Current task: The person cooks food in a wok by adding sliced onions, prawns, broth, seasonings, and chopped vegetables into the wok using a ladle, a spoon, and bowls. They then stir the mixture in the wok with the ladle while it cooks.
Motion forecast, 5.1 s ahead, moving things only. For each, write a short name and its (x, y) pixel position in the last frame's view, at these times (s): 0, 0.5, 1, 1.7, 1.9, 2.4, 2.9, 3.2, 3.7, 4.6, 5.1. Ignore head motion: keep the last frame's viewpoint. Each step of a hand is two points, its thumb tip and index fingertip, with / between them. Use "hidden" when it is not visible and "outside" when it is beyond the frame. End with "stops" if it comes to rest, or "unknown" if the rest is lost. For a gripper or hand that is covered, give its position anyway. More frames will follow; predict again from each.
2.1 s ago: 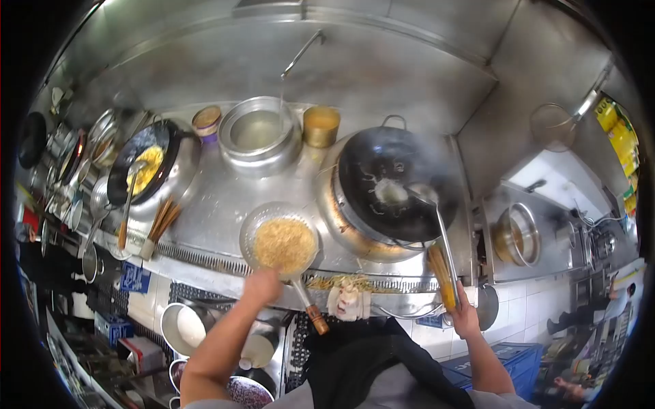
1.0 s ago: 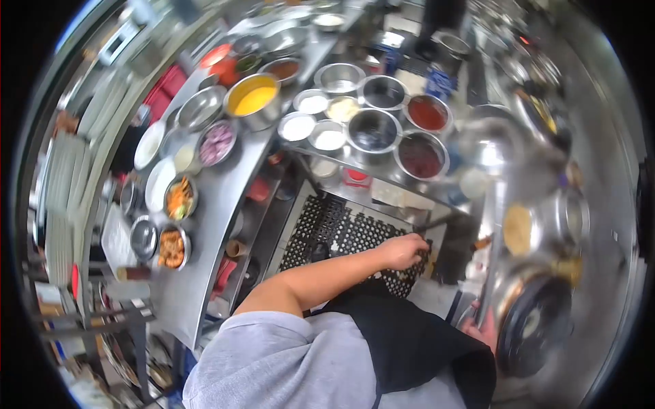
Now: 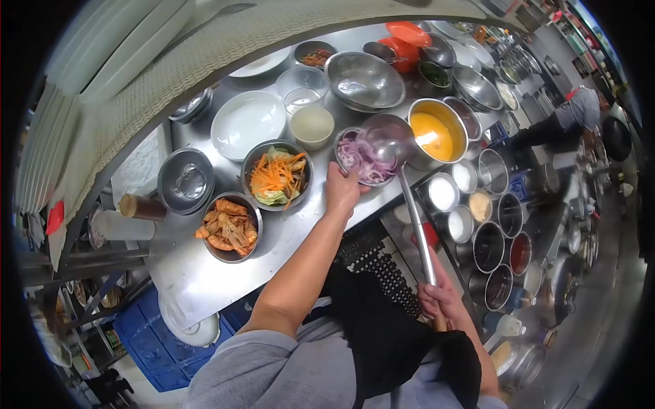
long steel ladle: (387, 140) (382, 139) (394, 130) (519, 403) outside outside outside outside outside outside outside
small steel prawn bowl: (230, 227) (230, 227) (230, 229) (425, 321) (477, 363) (483, 397) (493, 406) outside (501, 394) outside (492, 399)
left hand: (356, 168)/(350, 170) (346, 183)/(340, 183) (217, 253)/(217, 247) (432, 334)/(437, 319) (487, 369)/(490, 364) (492, 391)/(492, 390) (502, 397)/(502, 396) (498, 401)/(498, 399) (510, 386)/(511, 384) (507, 401)/(507, 399) (502, 392)/(502, 390)
right hand: (423, 291)/(428, 250) (419, 299)/(425, 256) (441, 298)/(431, 256) outside outside outside outside outside outside outside outside

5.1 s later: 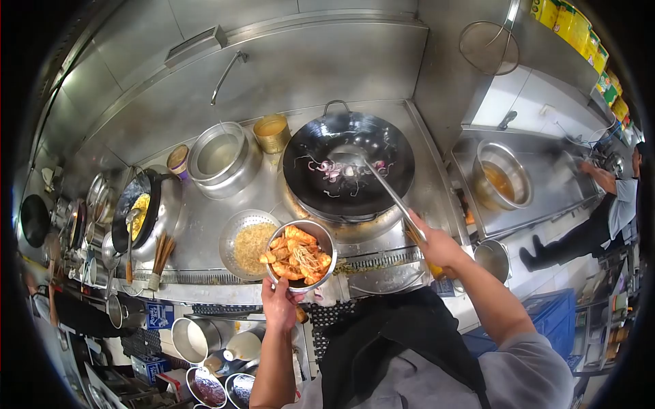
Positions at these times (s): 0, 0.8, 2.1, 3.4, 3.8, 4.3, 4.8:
long steel ladle: (348, 154) (346, 153) (351, 163) (317, 157) (356, 153) (329, 169) (384, 159)
small steel prawn bowl: (301, 256) (325, 250) (296, 263) (289, 253) (270, 260) (269, 231) (329, 155)
left hand: (283, 276)/(281, 277) (304, 271)/(302, 270) (276, 283)/(274, 284) (270, 272)/(269, 273) (254, 280)/(254, 280) (253, 249)/(252, 245) (327, 172)/(325, 165)
right hand: (424, 243)/(413, 211) (416, 228)/(405, 199) (430, 244)/(414, 213) (387, 238)/(378, 206) (424, 229)/(413, 196) (415, 239)/(403, 208) (449, 259)/(449, 230)

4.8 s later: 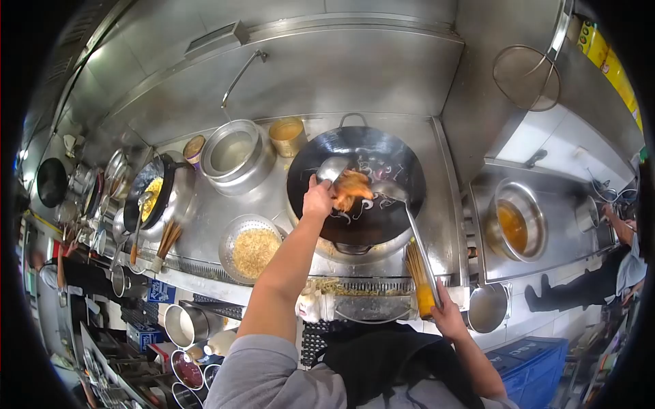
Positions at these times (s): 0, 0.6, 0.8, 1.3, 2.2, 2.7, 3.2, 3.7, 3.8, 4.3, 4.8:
long steel ladle: (389, 190) (355, 169) (299, 188) (200, 398) (174, 361) (269, 288) (378, 196) (345, 235) (341, 210) (405, 219) (512, 325)
small steel prawn bowl: (334, 176) (304, 208) (257, 290) (266, 405) outside hidden hidden hidden hidden hidden hidden
left hand: (328, 193)/(328, 185) (299, 240)/(293, 245) (260, 319)/(258, 320) outside outside unknown
right hand: (435, 307)/(442, 278) (440, 284)/(439, 257) (410, 278)/(400, 253) outside/(265, 391) (295, 405)/(274, 381) unknown

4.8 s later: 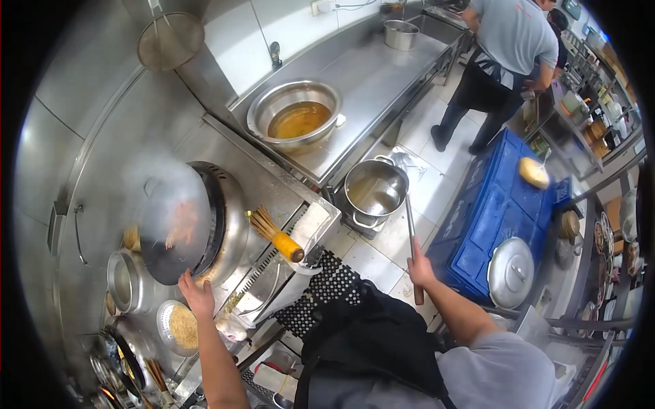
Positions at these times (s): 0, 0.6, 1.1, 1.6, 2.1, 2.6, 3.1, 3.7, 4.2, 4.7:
long steel ladle: (393, 182) (381, 188) (333, 183) (147, 237) (152, 228) (264, 178) (376, 184) (373, 179) (290, 190) (149, 225)
black wok: (176, 225) (177, 227) (181, 226) (181, 226) (179, 225) (184, 235) (179, 226) stops
left hand: (205, 284)/(187, 270) (205, 286)/(187, 270) (201, 283)/(185, 270) (198, 291)/(181, 274) (196, 293)/(180, 275) (181, 269)/(182, 275) (204, 261)/(196, 253) (332, 269)/(317, 252) (328, 267)/(318, 260) (187, 288)/(184, 278)
right hand: (409, 261)/(418, 235) (407, 233)/(404, 224) (398, 255)/(393, 233) (207, 272)/(202, 258) (219, 252)/(201, 229) (350, 290)/(338, 255) (397, 245)/(403, 221) (418, 236)/(412, 224) (378, 257)/(367, 234) (197, 254)/(199, 238)

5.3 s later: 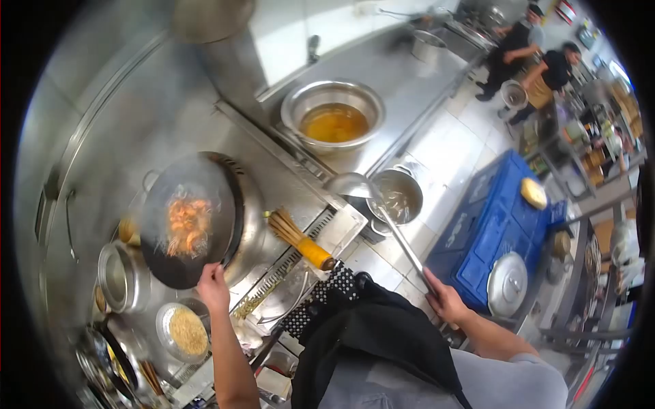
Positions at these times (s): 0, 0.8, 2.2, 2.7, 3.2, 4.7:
long steel ladle: (350, 186) (397, 193) (170, 211) (398, 174) (397, 191) (161, 243)
black wok: (188, 222) (210, 211) (183, 229) (189, 222) stops
left hand: (219, 269)/(219, 265) (323, 313)/(324, 307) (211, 273)/(210, 272) (220, 270)/(218, 269) (278, 282)/(275, 268) (233, 357)/(226, 356)
right hand: (429, 297)/(425, 267) (417, 236)/(413, 229) (264, 265)/(248, 237) (431, 289)/(438, 260) (403, 235)/(404, 223) (230, 280)/(224, 255)

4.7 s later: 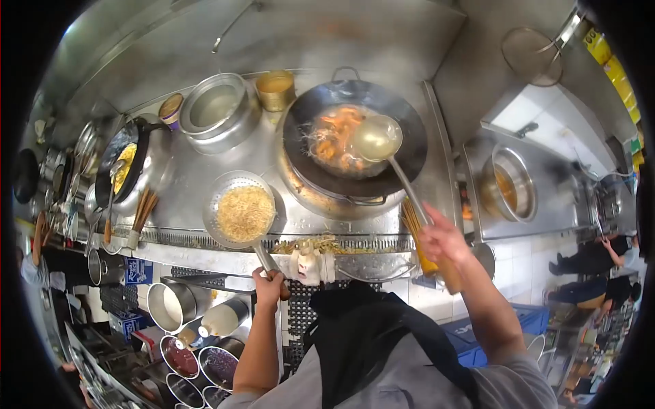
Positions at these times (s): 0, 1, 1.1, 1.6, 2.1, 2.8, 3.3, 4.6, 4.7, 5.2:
long steel ladle: (377, 138) (382, 100) (385, 107) (389, 89) (348, 138) (297, 138) (184, 377) outside (180, 408) (171, 404)
perforated steel strainer with wooden handle: (241, 210) (321, 104) (319, 107) (246, 102) (225, 205) (240, 212) stops
left hand: (278, 275)/(268, 268) (345, 202)/(322, 180) (343, 197)/(317, 176) (278, 225)/(262, 202) (252, 274)/(249, 273) (295, 360)/(279, 357) outside outside outside outside
right hand: (427, 230)/(422, 204) (399, 184)/(394, 159) (406, 175)/(400, 155) (447, 192)/(446, 157) (434, 228)/(425, 191) (411, 231)/(398, 211) (316, 387)/(302, 372) outside/(241, 400) (248, 408)/(240, 399) (239, 408)/(230, 399)

